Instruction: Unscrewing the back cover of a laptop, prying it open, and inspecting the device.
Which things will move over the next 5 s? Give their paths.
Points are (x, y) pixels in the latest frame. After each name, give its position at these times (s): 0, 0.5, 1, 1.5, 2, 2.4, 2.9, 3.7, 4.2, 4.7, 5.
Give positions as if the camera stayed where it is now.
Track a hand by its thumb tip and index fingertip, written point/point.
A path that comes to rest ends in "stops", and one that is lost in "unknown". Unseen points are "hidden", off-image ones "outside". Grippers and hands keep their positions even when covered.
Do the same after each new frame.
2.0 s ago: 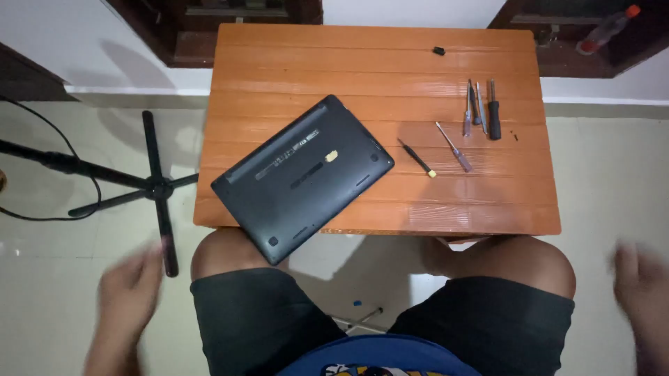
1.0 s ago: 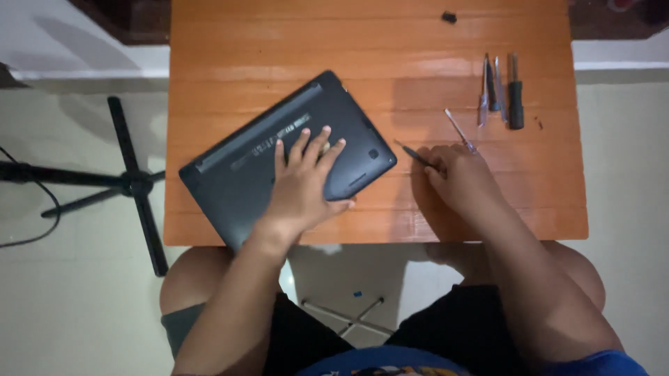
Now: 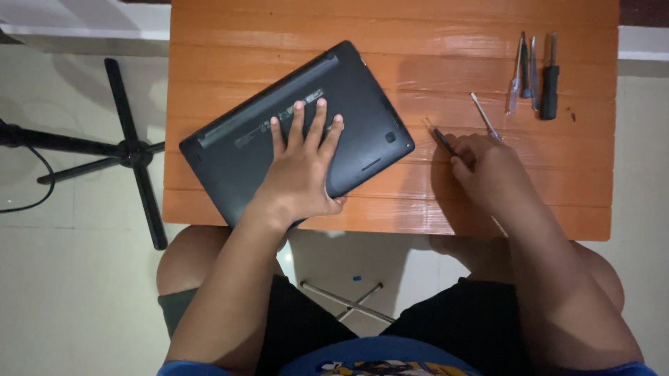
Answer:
black precision screwdriver with yellow cap: (445, 143) (435, 143) (435, 145) (441, 144) (441, 144) (441, 144) (441, 145) (500, 115) (478, 146) (448, 151) (446, 153)
left hand: (336, 202)/(338, 119) (333, 204)/(337, 122) (336, 204)/(336, 124) (337, 206)/(337, 125) (353, 201)/(338, 124) (357, 200)/(338, 127) (355, 203)/(337, 132) (394, 172)/(393, 152) (403, 164)/(403, 137) stops
right hand: (455, 162)/(457, 153) (447, 162)/(448, 154) (447, 161)/(452, 147) (417, 180)/(408, 158) (480, 133)/(492, 128) (505, 141)/(514, 146) (454, 161)/(460, 148) (511, 133)/(517, 119) (482, 142)/(486, 136) (449, 148)/(454, 144) (448, 151)/(454, 145)

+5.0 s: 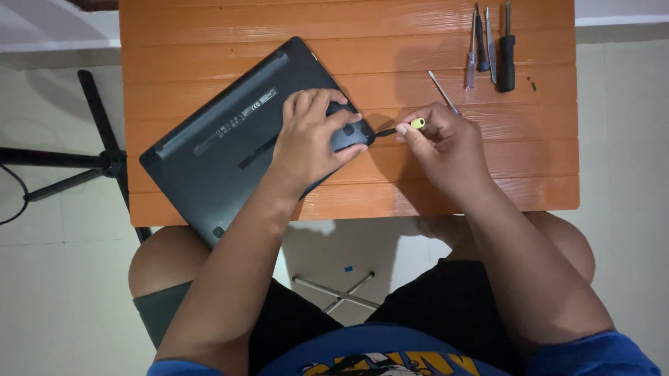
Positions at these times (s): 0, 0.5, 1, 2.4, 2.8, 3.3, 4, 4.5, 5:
black precision screwdriver with yellow cap: (393, 131) (392, 131) (390, 137) (391, 124) (385, 127) (384, 125) (381, 138) (380, 134) (375, 130)
left hand: (360, 147)/(356, 122) (360, 147)/(356, 122) (359, 147)/(356, 122) (387, 126)/(399, 117) (376, 75)/(379, 67) (373, 80)/(375, 76) (386, 141)/(394, 129) (380, 139)/(382, 135) (378, 137)/(377, 132)
right hand: (399, 129)/(403, 123) (400, 130)/(403, 124) (395, 138)/(395, 134) (384, 135)/(390, 130) (377, 134)/(380, 124) (379, 132)/(374, 125) (379, 148)/(384, 142) (392, 137)/(387, 129) (384, 132)/(381, 127)

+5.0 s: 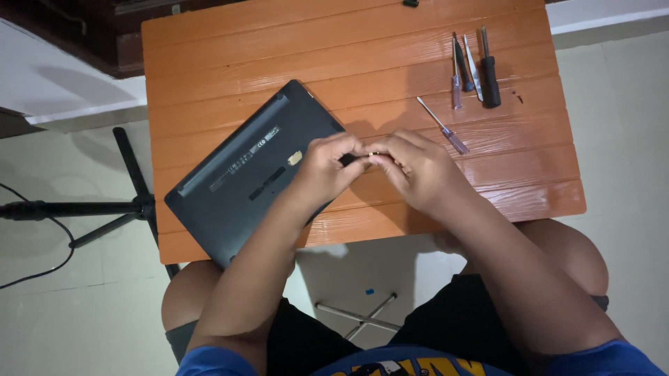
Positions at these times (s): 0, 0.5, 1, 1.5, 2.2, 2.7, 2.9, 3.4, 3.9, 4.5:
black precision screwdriver with yellow cap: (364, 157) (366, 156) (367, 155) (366, 155) (359, 145) (348, 140) (341, 135) (338, 134) (361, 152) (393, 150)
left hand: (371, 162)/(369, 157) (378, 164)/(373, 154) (374, 159)/(384, 151) (375, 160)/(369, 153) (372, 150)/(362, 145) (363, 142)/(352, 138) (353, 138)/(343, 132) (351, 137)/(341, 131) (370, 159)/(369, 154) (332, 124)/(346, 114)
right hand: (372, 157)/(368, 153) (373, 156)/(371, 152) (377, 155)/(376, 151) (373, 156)/(370, 155) (364, 161)/(365, 156) (365, 159)/(368, 155) (363, 159)/(367, 157) (367, 159)/(363, 155) (366, 158)/(362, 144) (411, 153)/(417, 138)

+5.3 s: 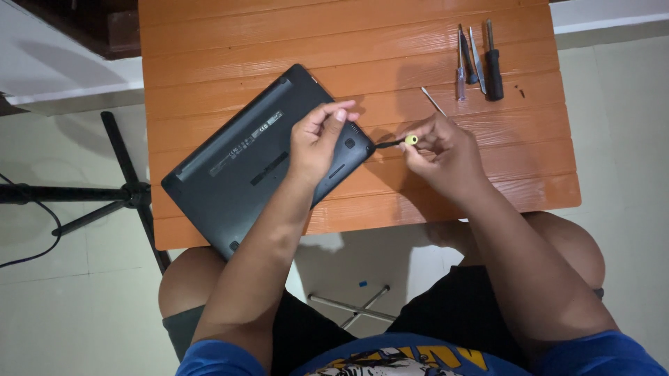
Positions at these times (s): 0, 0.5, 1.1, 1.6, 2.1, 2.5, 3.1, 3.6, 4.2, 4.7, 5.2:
black precision screwdriver with yellow cap: (392, 143) (387, 151) (377, 158) (411, 128) (431, 102) (437, 99) (437, 100) (392, 125) (393, 133) (395, 140) (388, 150)
tiny laptop screw: hidden hidden hidden (369, 147) (369, 147) (353, 149) (327, 151) (301, 153) (278, 151) (273, 157) (355, 163)
left hand: (343, 111)/(353, 102) (387, 154)/(386, 146) (382, 157)/(375, 151) (356, 127)/(375, 110) (370, 160)/(373, 146) (365, 146)/(361, 149) (365, 144)/(357, 141) (302, 153)/(306, 155) (278, 156)/(286, 154) (274, 159)/(283, 158) (353, 163)/(358, 162)
right hand: (403, 148)/(409, 138) (392, 159)/(395, 151) (384, 164)/(382, 160) (427, 132)/(421, 123) (463, 101)/(463, 90) (474, 94)/(474, 94) (475, 94)/(477, 94) (408, 142)/(415, 134) (395, 150)/(401, 141) (390, 150)/(401, 150) (373, 160)/(370, 152)

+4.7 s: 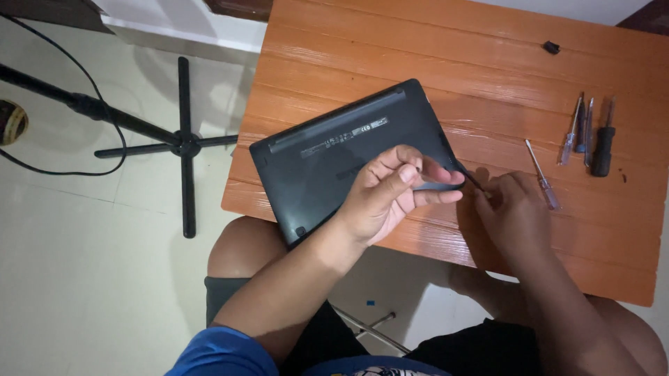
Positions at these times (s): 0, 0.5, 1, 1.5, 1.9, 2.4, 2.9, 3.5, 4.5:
tiny laptop screw: (417, 169) (453, 194) (462, 212) outside (635, 175) stops
left hand: (413, 171)/(420, 173) (451, 193)/(451, 192) (448, 210)/(449, 210) (428, 214)/(415, 209) (435, 216)/(416, 210) (435, 216)/(417, 209) (433, 217)/(416, 210) stops
right hand: (478, 190)/(490, 194) (477, 198)/(478, 189) (471, 212)/(469, 208) outside (637, 176)/(636, 175) (641, 175)/(639, 174) (638, 179)/(635, 176) (637, 179)/(634, 179) (639, 185)/(634, 181)

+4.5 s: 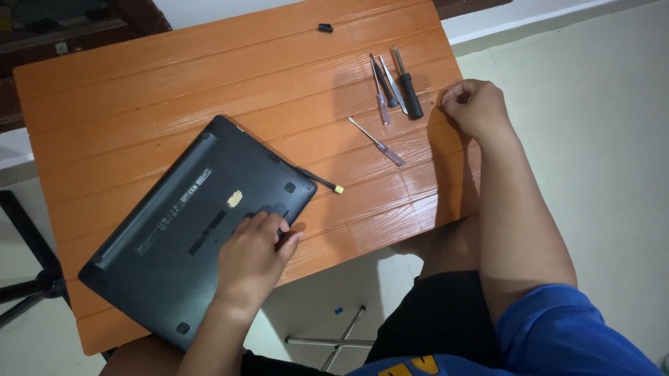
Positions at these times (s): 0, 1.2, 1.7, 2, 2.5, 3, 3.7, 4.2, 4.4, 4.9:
left hand: (298, 235)/(284, 233) (296, 235)/(284, 234) (297, 235)/(285, 234) (297, 234)/(283, 231) (294, 210)/(281, 211) (288, 224)/(278, 230) stops
right hand: (448, 107)/(444, 105) (447, 108)/(443, 104) (447, 104)/(446, 101) (448, 91)/(449, 94) (456, 88)/(457, 93) (439, 104)/(438, 102) (442, 106)/(439, 106) stops

